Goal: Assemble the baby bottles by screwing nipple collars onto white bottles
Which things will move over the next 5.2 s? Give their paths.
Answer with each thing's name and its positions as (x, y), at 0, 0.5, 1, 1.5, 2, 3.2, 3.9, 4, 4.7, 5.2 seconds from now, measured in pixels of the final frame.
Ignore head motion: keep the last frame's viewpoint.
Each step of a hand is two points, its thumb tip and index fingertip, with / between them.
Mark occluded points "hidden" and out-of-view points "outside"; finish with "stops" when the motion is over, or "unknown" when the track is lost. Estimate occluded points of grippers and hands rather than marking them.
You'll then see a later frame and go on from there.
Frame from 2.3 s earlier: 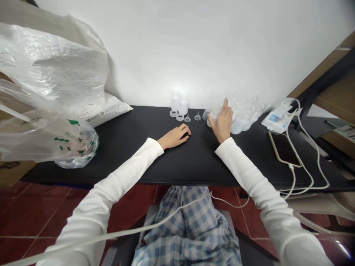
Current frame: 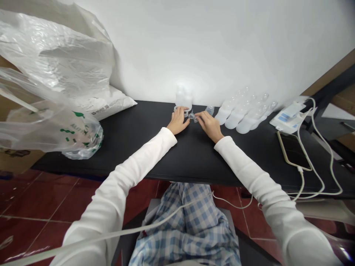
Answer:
white screw collar ring: (186, 114) (182, 117) (191, 121) (194, 118) (194, 121) stops
left hand: (189, 120)/(189, 111) (186, 117)/(183, 115) (192, 113)/(194, 115) (196, 116)/(196, 111) (196, 118)/(192, 117) (197, 122)/(192, 117) (197, 122)/(192, 119) (197, 120)/(192, 119) (197, 119)/(192, 120) (194, 122)/(192, 120)
right hand: (198, 117)/(195, 115) (197, 116)/(196, 115) (193, 121)/(195, 120) (194, 118)/(199, 115) (194, 119)/(196, 119) (192, 122)/(194, 118) stops

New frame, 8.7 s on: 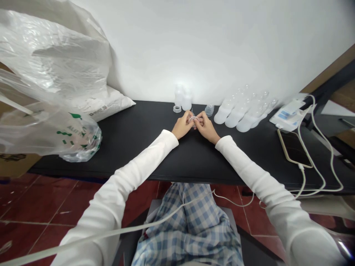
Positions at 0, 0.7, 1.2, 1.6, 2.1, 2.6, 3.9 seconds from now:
white screw collar ring: (194, 120) (194, 119) (194, 116) (196, 121) (204, 118) (196, 120) (200, 116)
clear silicone nipple: (194, 120) (195, 120) (194, 117) (198, 120) (205, 118) (200, 120) (203, 116)
white bottle body: (179, 95) (179, 95) (179, 95) (179, 95) (179, 95) (178, 97) (188, 112)
left hand: (194, 122)/(192, 119) (193, 123)/(192, 118) (194, 117)/(191, 116) (194, 122)/(198, 117) (171, 107)/(160, 92) (178, 104)/(174, 98) (186, 119)/(186, 108)
right hand: (192, 119)/(198, 120) (193, 119)/(197, 119) (196, 116)/(201, 116) (200, 112)/(202, 121) (212, 104)/(203, 120) (197, 112)/(200, 118) (201, 112)/(199, 111)

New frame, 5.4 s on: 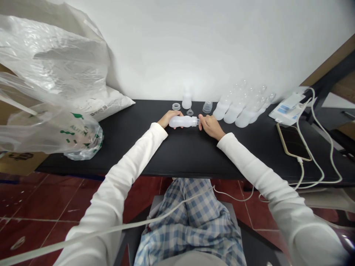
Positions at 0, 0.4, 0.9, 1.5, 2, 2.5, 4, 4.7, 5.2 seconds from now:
white screw collar ring: (195, 121) (195, 119) (195, 122) (195, 119) (194, 120) (195, 121) (194, 111) (190, 106) (193, 114)
clear silicone nipple: (199, 121) (199, 119) (199, 119) (199, 119) (198, 120) (199, 121) (199, 109) (195, 102) (198, 114)
white bottle body: (181, 121) (182, 120) (181, 122) (181, 120) (181, 121) (181, 121) (181, 117) (178, 113) (180, 118)
left hand: (182, 111)/(183, 119) (182, 111)/(183, 118) (183, 112)/(184, 120) (183, 110)/(183, 119) (182, 108)/(183, 121) (182, 108)/(185, 122) (179, 108)/(184, 114) (174, 102)/(181, 109) (178, 106)/(182, 115)
right hand: (198, 115)/(200, 128) (194, 124)/(191, 113) (196, 117)/(197, 127) (191, 126)/(190, 115) (191, 124)/(192, 117) (192, 122)/(192, 119) (205, 110)/(204, 99) (207, 108)/(209, 98) (204, 111)/(201, 101)

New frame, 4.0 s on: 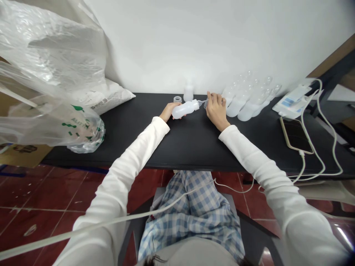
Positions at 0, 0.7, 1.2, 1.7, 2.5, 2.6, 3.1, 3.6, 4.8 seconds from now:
white screw collar ring: (196, 105) (191, 99) (195, 108) (196, 109) (192, 111) (192, 112) (196, 113) (193, 111) (192, 109)
clear silicone nipple: (201, 103) (196, 95) (200, 107) (201, 108) (198, 111) (198, 111) (201, 113) (199, 111) (198, 109)
clear dome cap: (207, 102) (213, 99) (204, 103) (202, 107) (199, 111) (199, 111) (201, 113) (200, 111) (199, 109)
left hand: (180, 102)/(185, 108) (176, 95)/(183, 103) (180, 99)/(183, 108) (181, 101)/(184, 109) (178, 100)/(181, 112) (178, 100)/(181, 112) (181, 104)/(184, 111) (178, 101)/(183, 108) (177, 99)/(180, 107)
right hand: (207, 104)/(207, 92) (209, 101)/(211, 91) (207, 104)/(203, 94) (202, 109)/(200, 101) (196, 117)/(193, 112) (196, 117)/(193, 112) (202, 108)/(197, 108) (195, 117)/(194, 107) (199, 113)/(194, 109)

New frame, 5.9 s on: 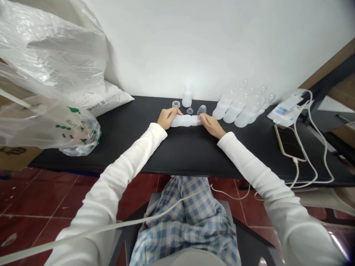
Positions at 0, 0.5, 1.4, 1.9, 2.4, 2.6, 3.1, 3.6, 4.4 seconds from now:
white screw collar ring: (195, 120) (191, 117) (197, 118) (194, 116) (187, 124) (189, 122) (196, 121) (193, 117) (201, 121)
clear silicone nipple: (199, 120) (196, 118) (199, 117) (200, 116) (193, 125) (195, 124) (200, 121) (199, 117) hidden
white bottle body: (182, 120) (178, 116) (183, 117) (181, 116) (173, 123) (174, 121) (183, 120) (180, 118) (187, 121)
clear dome cap: (200, 120) (198, 118) (202, 118) (201, 116) (194, 125) (194, 123) (202, 120) (200, 116) (206, 120)
left hand: (178, 109)/(181, 117) (174, 105)/(177, 113) (185, 124)/(184, 109) (183, 121)/(182, 112) (179, 114)/(174, 126) (179, 110)/(177, 123) (182, 114)/(183, 117) (180, 108)/(180, 117) (185, 112)/(186, 119)
right hand: (198, 114)/(200, 123) (192, 123)/(192, 115) (202, 113)/(199, 112) (196, 122)/(202, 116) (198, 128)/(196, 135) (196, 125)/(192, 127) (201, 114)/(200, 116) (196, 123)/(196, 115) (208, 106)/(205, 122)

